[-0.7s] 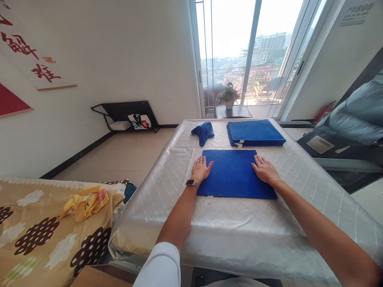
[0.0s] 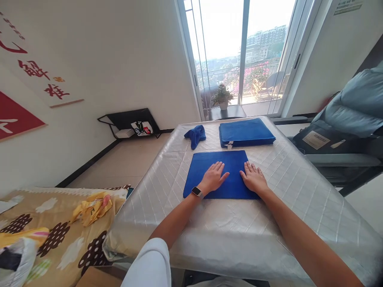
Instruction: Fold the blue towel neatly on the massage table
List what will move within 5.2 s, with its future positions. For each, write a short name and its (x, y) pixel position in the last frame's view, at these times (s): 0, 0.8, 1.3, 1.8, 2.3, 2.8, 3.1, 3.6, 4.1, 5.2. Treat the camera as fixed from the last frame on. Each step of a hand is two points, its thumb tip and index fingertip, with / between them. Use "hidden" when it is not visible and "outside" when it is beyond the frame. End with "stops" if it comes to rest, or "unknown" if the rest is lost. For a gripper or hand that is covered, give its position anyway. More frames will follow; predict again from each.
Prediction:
left hand: (227, 172)/(224, 163) (203, 177)/(198, 168) unknown
right hand: (241, 171)/(244, 163) (242, 171)/(244, 163) (243, 177)/(244, 168) (245, 191)/(249, 179) (249, 194)/(249, 181) (248, 193)/(250, 181) (249, 193)/(250, 182) (242, 173)/(243, 165) stops

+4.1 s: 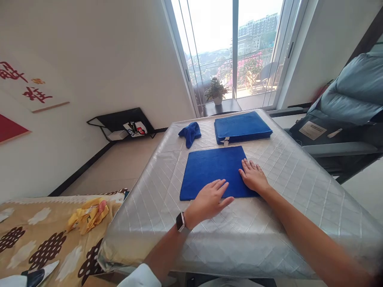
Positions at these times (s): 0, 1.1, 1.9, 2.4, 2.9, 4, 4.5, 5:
left hand: (233, 196)/(230, 182) (195, 170)/(189, 164) (198, 173)/(192, 166) (227, 174)/(222, 163) (232, 162)/(226, 155) (199, 163)/(192, 158) (199, 164)/(192, 158) (205, 156)/(197, 152)
right hand: (241, 170)/(242, 161) (242, 170)/(243, 161) (236, 160)/(240, 153) (236, 160)/(240, 153) (237, 160)/(240, 153) (235, 154)/(238, 148) stops

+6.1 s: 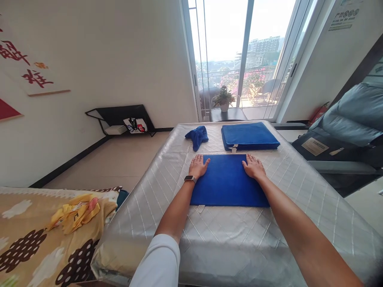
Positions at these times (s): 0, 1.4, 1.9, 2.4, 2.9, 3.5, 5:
left hand: (209, 160)/(202, 155) (235, 160)/(228, 155) (242, 167)/(236, 160) (210, 167)/(203, 161) (209, 167)/(202, 161) (208, 167)/(200, 161) (212, 184)/(205, 174)
right hand: (243, 161)/(247, 155) (243, 161)/(247, 155) (244, 161)/(247, 155) (244, 161)/(248, 155) (246, 167)/(247, 160) (245, 175)/(249, 167) (248, 175)/(250, 167)

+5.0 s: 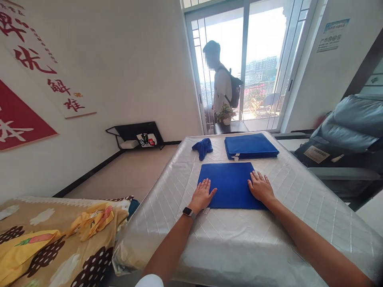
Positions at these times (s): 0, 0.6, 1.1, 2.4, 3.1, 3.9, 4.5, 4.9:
right hand: (249, 181)/(251, 173) (256, 205)/(258, 194) (256, 206)/(257, 194) (258, 206)/(258, 194) (249, 187)/(252, 179) (250, 187)/(252, 179) (250, 187)/(252, 179) (247, 179)/(249, 172)

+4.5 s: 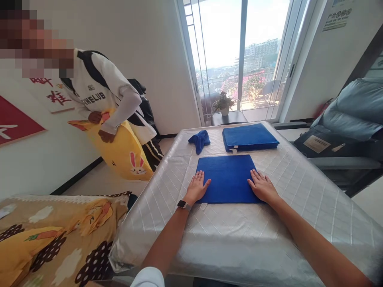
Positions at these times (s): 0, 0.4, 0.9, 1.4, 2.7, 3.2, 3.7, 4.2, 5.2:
left hand: (210, 180)/(204, 172) (210, 181)/(203, 173) (207, 178)/(200, 170) (251, 174)/(246, 166) (210, 172)/(202, 166) (210, 172)/(202, 166) (210, 173)/(202, 166) (244, 165)/(238, 159) (210, 162)/(204, 157)
right hand: (249, 180)/(250, 171) (246, 171)/(248, 164) (245, 170)/(249, 164) (247, 172)/(248, 164) (244, 168)/(247, 162) (243, 162)/(245, 156) stops

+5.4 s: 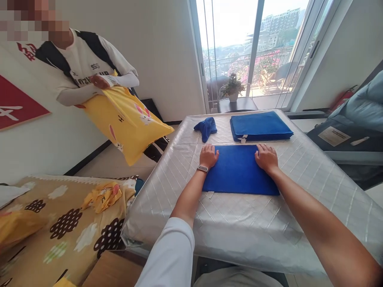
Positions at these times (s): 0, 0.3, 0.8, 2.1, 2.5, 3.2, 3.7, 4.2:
left hand: (218, 151)/(215, 145) (219, 153)/(219, 147) (248, 170)/(247, 160) (275, 193)/(271, 177) (244, 195)/(243, 178) (219, 195)/(220, 181) (217, 190)/(220, 180) (268, 181)/(264, 170)
right hand: (257, 152)/(257, 145) (255, 166)/(256, 158) (254, 166)/(257, 158) (268, 193)/(264, 180) (266, 193)/(264, 180) (267, 184)/(264, 174) (255, 172)/(256, 163) (259, 172)/(258, 163)

